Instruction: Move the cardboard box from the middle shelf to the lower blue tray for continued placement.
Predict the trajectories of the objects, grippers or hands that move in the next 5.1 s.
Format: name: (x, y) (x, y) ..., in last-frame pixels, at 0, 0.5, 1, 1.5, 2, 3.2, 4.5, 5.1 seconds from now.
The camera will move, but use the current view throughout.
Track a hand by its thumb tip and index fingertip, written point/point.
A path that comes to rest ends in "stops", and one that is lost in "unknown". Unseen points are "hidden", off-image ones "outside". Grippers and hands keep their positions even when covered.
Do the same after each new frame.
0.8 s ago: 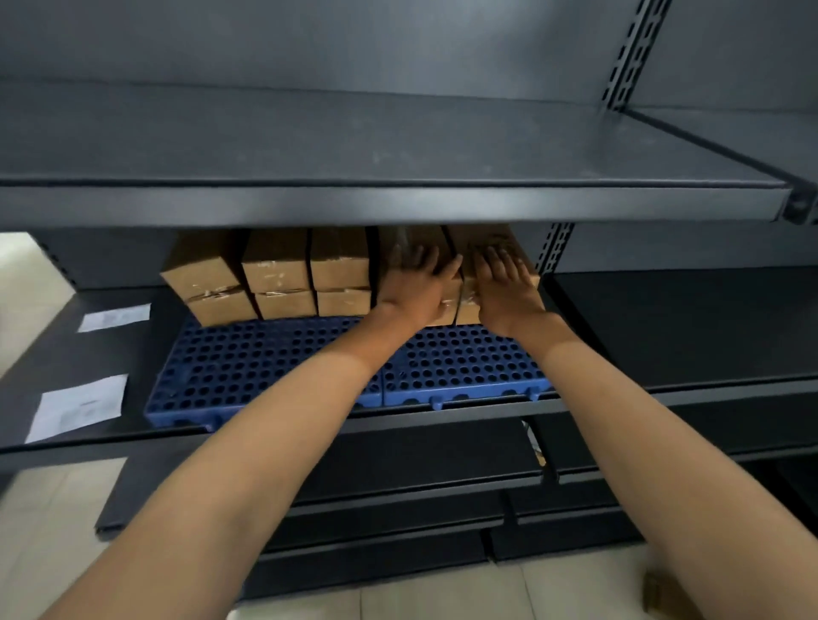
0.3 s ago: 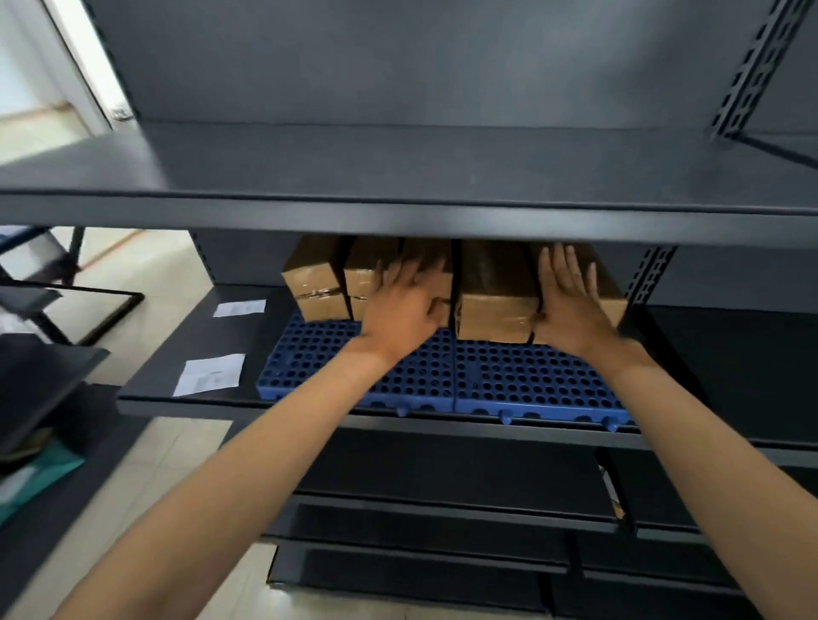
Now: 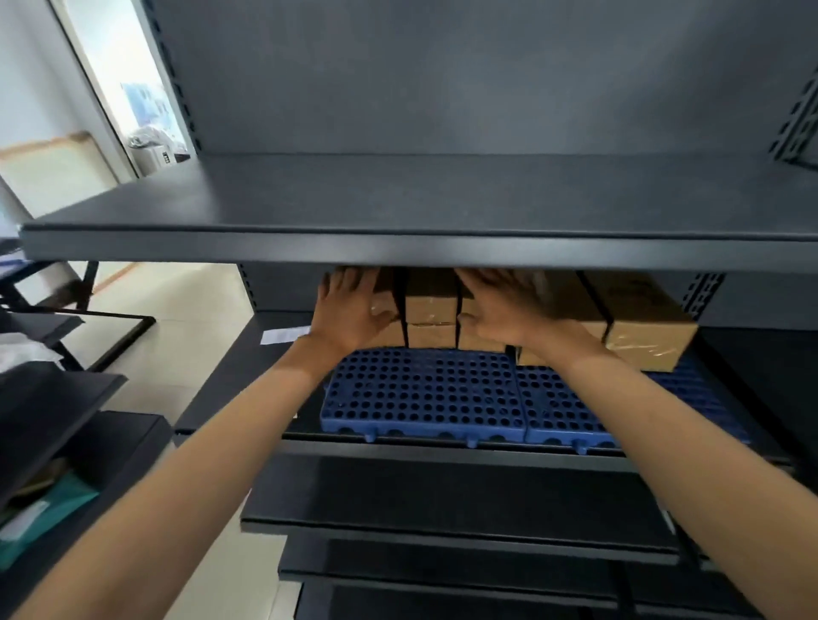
left hand: (389, 315)/(373, 265) (372, 326)/(392, 279) (372, 332)/(391, 283) (377, 324)/(387, 275) (379, 325)/(389, 275) (399, 322)/(406, 281) (430, 323)/(442, 269) (390, 329)/(397, 282)
right hand: (457, 315)/(455, 255) (430, 324)/(420, 269) (446, 322)/(420, 271) (416, 324)/(413, 265) (413, 322)/(409, 266) (451, 326)/(445, 268) (486, 326)/(481, 271) (419, 333)/(405, 281)

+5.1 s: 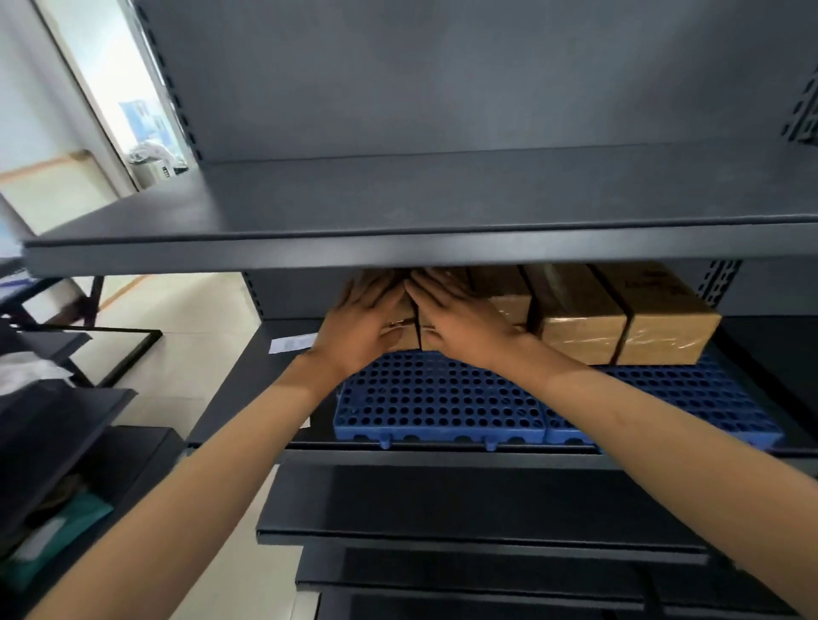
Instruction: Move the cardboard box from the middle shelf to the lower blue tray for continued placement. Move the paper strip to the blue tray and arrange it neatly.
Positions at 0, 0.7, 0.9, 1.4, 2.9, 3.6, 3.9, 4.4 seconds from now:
large white paper slip: (305, 422) (300, 424) (309, 429) (446, 395) stops
narrow white paper strip: (294, 343) (294, 343) (294, 343) (294, 343) hidden (649, 402) (666, 408) (661, 408)
left hand: (399, 332)/(403, 284) (281, 453)/(283, 403) (278, 456)/(292, 418) (408, 414)/(443, 385) (235, 431)/(255, 412) (666, 431)/(682, 423) (666, 422)/(676, 404) (589, 344)/(596, 300)
right hand: (429, 335)/(412, 282) (284, 463)/(283, 415) (313, 449)/(295, 429) (467, 418)/(456, 403) (275, 416)/(259, 386) (713, 457)/(692, 422) (707, 453)/(684, 416) (665, 339)/(653, 308)

